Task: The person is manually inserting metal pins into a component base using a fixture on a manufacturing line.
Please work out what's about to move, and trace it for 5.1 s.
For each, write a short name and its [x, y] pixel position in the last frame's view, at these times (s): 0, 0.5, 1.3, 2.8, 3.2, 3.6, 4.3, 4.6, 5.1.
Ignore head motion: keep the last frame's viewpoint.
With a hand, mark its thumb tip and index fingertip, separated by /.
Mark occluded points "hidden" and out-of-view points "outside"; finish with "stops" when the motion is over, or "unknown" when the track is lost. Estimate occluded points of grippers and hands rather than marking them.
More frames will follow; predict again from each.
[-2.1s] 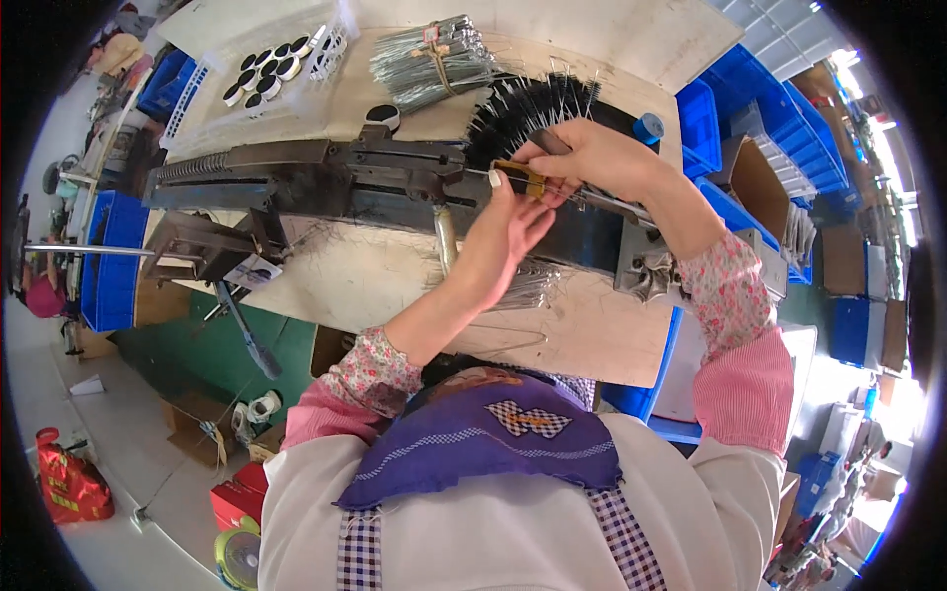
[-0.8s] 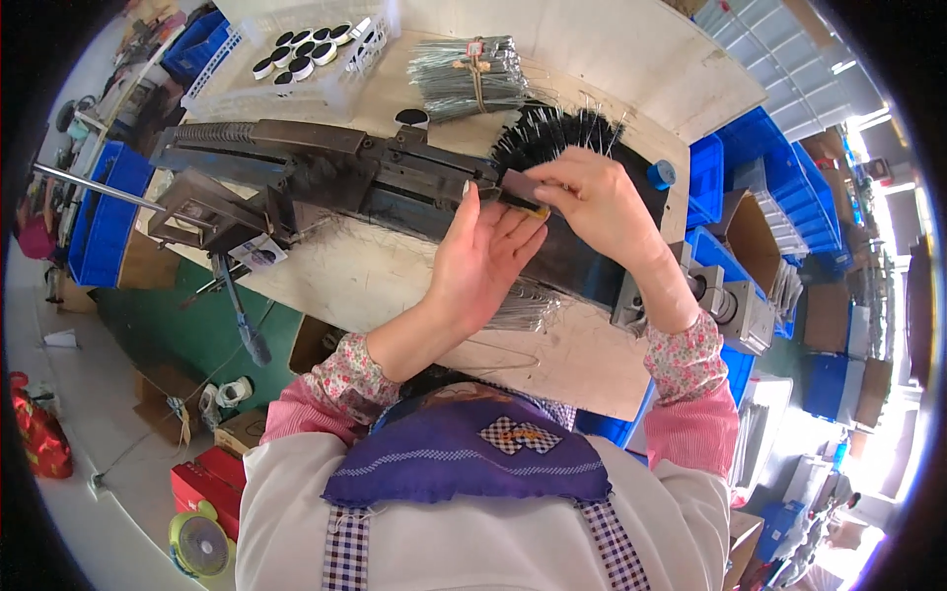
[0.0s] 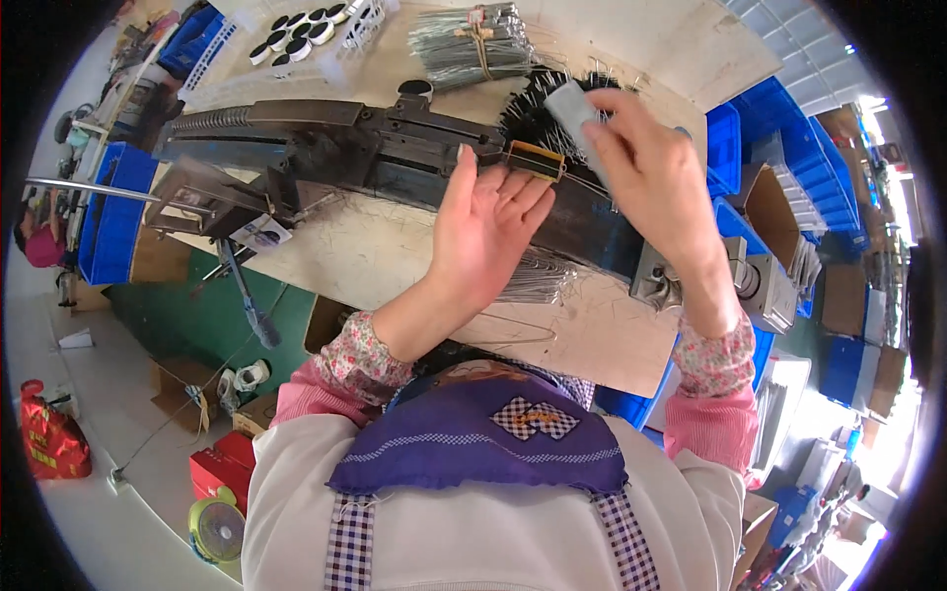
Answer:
small yellow bristle holder: [534, 160] [526, 158] [578, 226] [578, 226] [578, 226] [578, 226] [578, 226] [575, 225] [575, 189]
flat metal comb: [576, 118] [586, 225] [585, 336] hidden [569, 164] [533, 155] [595, 222] [593, 214] hidden
tape-wrapped clamp lever: [470, 219] [470, 219] [470, 219] [470, 219] [428, 207] [383, 195] [481, 226] stops
blue-handled dispenser lever: [256, 319] [256, 319] [228, 294] [253, 321] [253, 321] [253, 321] [241, 295] [264, 313] [264, 313]
wire brush stem: [580, 180] [580, 180] [580, 180] [588, 128] hidden hidden hidden hidden hidden
wire brush stem: [521, 331] [521, 331] [546, 346] hidden [540, 154] [511, 149] [563, 174] stops
left hand: [467, 148]/[536, 158] [471, 138]/[535, 155] [254, 299]/[204, 281] [569, 250]/[565, 251] [510, 155]/[520, 148] [401, 179]/[447, 193] [236, 309]/[227, 301] [308, 216]/[337, 219] [561, 211]/[567, 246]
right hand: [585, 141]/[576, 123] [570, 185]/[560, 155] [560, 342]/[572, 332] [590, 141]/[596, 130] [559, 171]/[562, 161] [515, 163]/[524, 151] [585, 219]/[601, 208] [582, 213]/[596, 210] [568, 232]/[581, 210]

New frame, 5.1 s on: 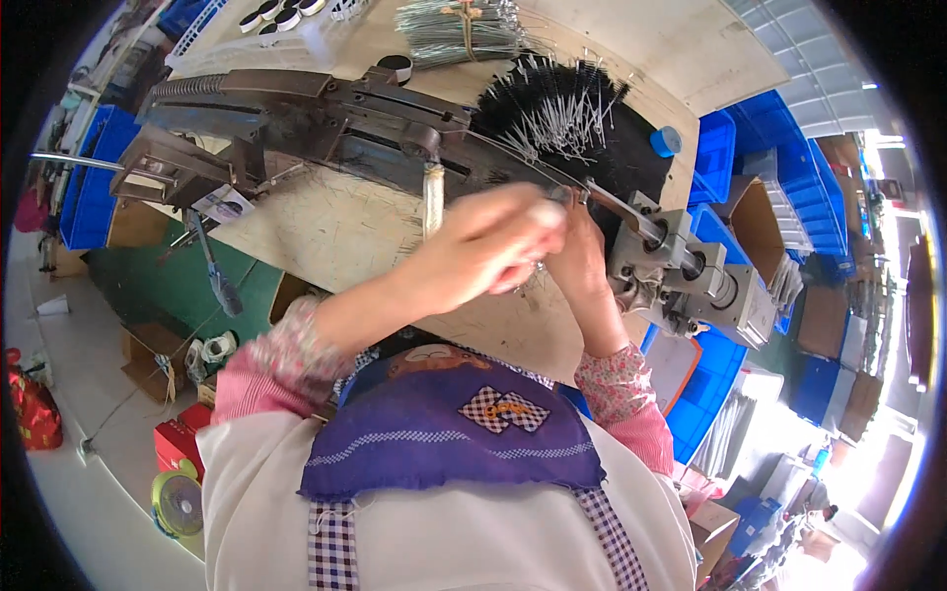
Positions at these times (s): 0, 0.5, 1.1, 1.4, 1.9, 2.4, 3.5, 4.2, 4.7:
small yellow bristle holder: [548, 178] [550, 128] [534, 163] [499, 137] [500, 145] [500, 141] [542, 197] stops
flat metal comb: hidden hidden [558, 126] [541, 130] [511, 137] [521, 126] [508, 336] [684, 329] [683, 338]
blue-handled dispenser lever: [222, 287] [222, 287] [222, 287] [222, 287] [222, 287] [222, 287] [222, 287] [183, 290] [215, 292]
left hand: [525, 196]/[530, 234] [516, 153]/[526, 177] [498, 137]/[557, 161] [442, 127]/[527, 143] [426, 125]/[515, 135] [419, 119]/[507, 136] [459, 289]/[487, 261] [198, 280]/[158, 275] [197, 220]/[233, 185]
right hand: [539, 221]/[555, 200] [567, 133]/[560, 116] [542, 141]/[526, 131] [553, 165]/[529, 123] [541, 150]/[529, 134] [550, 151]/[542, 119] [509, 338]/[513, 328] [656, 304]/[654, 303] [659, 313]/[654, 320]

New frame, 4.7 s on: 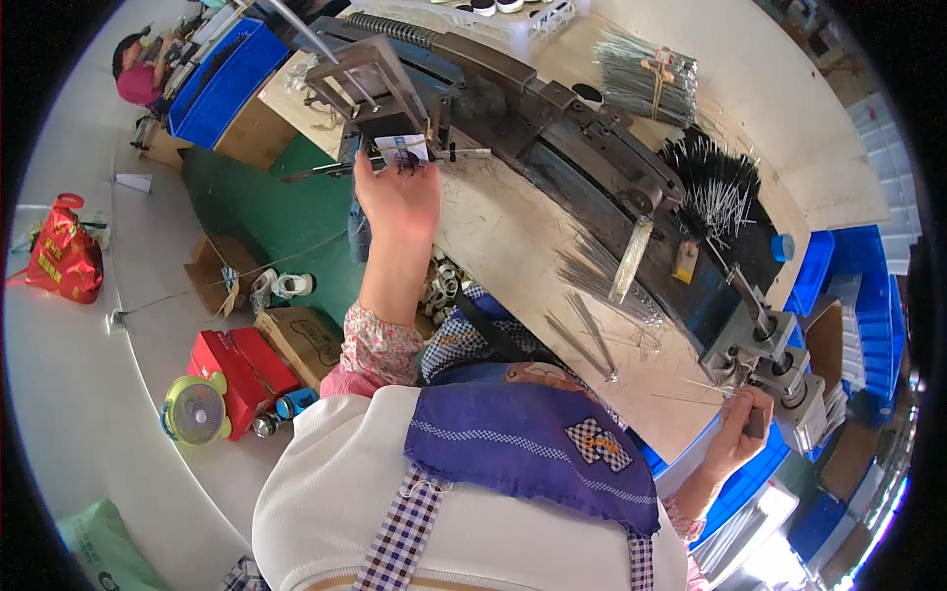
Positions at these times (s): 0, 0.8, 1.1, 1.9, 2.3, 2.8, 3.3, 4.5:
small yellow bristle holder: [685, 262] [685, 262] [685, 262] [685, 262] [685, 262] [685, 262] hidden [691, 219]
flat metal comb: [756, 423] hidden hidden [722, 266] [702, 207] [680, 197] [692, 259] [729, 199]
tape-wrapped clamp lever: [630, 260] [630, 260] [667, 239] [557, 166] [557, 166] [636, 236] [637, 246] [637, 246]
wire brush stem: [691, 392] hidden hidden [717, 256] [685, 192] [664, 188] hidden [710, 241]
left hand: [360, 154]/[403, 138] [580, 263]/[579, 280] [668, 263]/[669, 290] [697, 266]/[688, 273] [619, 197]/[642, 214] [640, 236]/[642, 245] [455, 148]/[471, 165] [679, 209]/[681, 237]
right hand: [745, 395]/[738, 400] [739, 281]/[741, 265] [722, 272]/[723, 266] [716, 277]/[726, 267] [686, 204]/[687, 191] [669, 203]/[668, 195] [676, 257]/[701, 250] [709, 211]/[695, 200]

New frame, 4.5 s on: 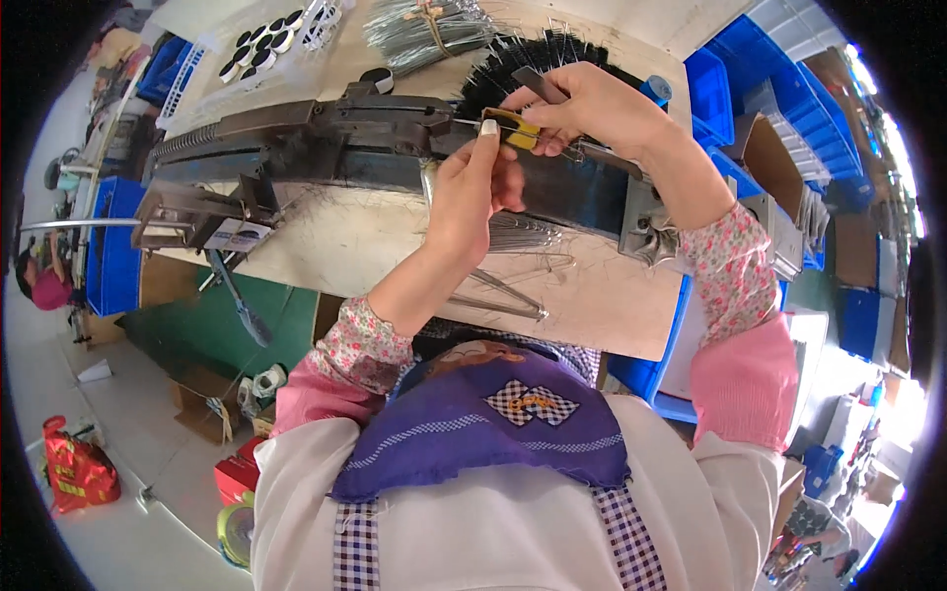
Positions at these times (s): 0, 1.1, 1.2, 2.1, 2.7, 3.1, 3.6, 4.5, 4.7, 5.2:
small yellow bristle holder: [512, 130] [484, 124] [485, 123] [490, 138] [546, 183] stops
flat metal comb: [540, 86] [500, 120] [502, 116] [588, 212] [633, 276] [639, 269] [553, 153] [546, 167] [515, 127] [489, 118]
tape-wrapped clamp lever: [429, 183] [429, 183] [429, 183] [429, 183] [429, 183] [429, 183] [460, 199] [346, 182] [348, 180] [352, 174]
wire brush stem: hidden hidden hidden hidden hidden [574, 263] [559, 216] [530, 141] [468, 114] [466, 115]
left hand: [492, 130]/[515, 153] [421, 122]/[503, 120] [422, 122]/[504, 120] [445, 125]/[489, 127] [249, 306]/[210, 296] [343, 289]/[305, 245] [483, 222]/[498, 240] [509, 157]/[510, 153] [423, 122]/[435, 112] [327, 126]/[372, 150]
right hand: [523, 110]/[510, 109] [538, 120]/[525, 110] [536, 123]/[522, 112] [566, 208]/[550, 171] [619, 274]/[621, 254] [630, 269]/[623, 245] [574, 156]/[558, 136] [553, 156]/[546, 143] [501, 128]/[494, 115] [477, 127]/[480, 117]

